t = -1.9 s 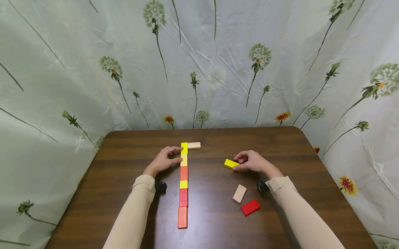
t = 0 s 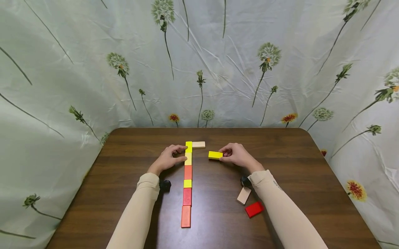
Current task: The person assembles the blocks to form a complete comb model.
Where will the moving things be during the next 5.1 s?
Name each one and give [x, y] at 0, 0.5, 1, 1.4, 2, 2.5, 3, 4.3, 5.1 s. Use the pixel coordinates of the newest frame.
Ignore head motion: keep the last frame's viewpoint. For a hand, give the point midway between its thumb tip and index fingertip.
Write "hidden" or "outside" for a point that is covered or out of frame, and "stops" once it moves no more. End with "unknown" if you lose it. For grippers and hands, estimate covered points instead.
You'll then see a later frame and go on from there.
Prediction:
yellow rectangular block: [216, 156] [204, 153] [199, 155] stops
right hand: [218, 157] [206, 155] [201, 156] [200, 156] [201, 156] [201, 156] [201, 155] [231, 172] [241, 186]

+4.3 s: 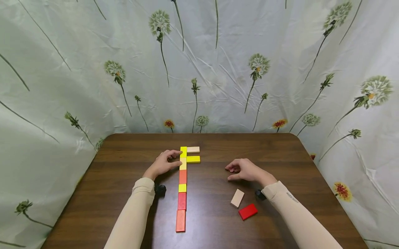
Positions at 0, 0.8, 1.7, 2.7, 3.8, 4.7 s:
plain wooden block: [238, 198] [237, 198] [235, 195] [233, 192] [223, 185] [207, 173]
right hand: [225, 175] [234, 188] [234, 189] [233, 190] [227, 186] [210, 175]

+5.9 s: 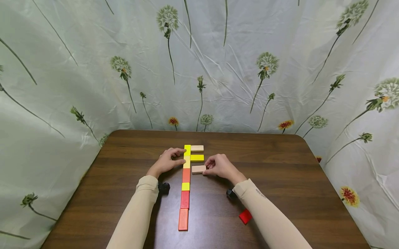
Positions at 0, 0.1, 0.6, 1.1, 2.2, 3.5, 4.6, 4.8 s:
right hand: [202, 172] [202, 172] [201, 173] [201, 172] [201, 172] [225, 183] [243, 199] [243, 200]

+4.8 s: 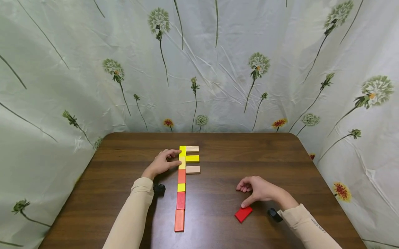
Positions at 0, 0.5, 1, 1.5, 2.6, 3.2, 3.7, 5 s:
red rectangular block: [243, 213] [240, 209] [238, 204] [236, 201] [235, 199] [231, 194] [216, 183] [195, 179]
right hand: [238, 199] [237, 198] [237, 196] [236, 196] [238, 199] [235, 196] [221, 186] [198, 182]

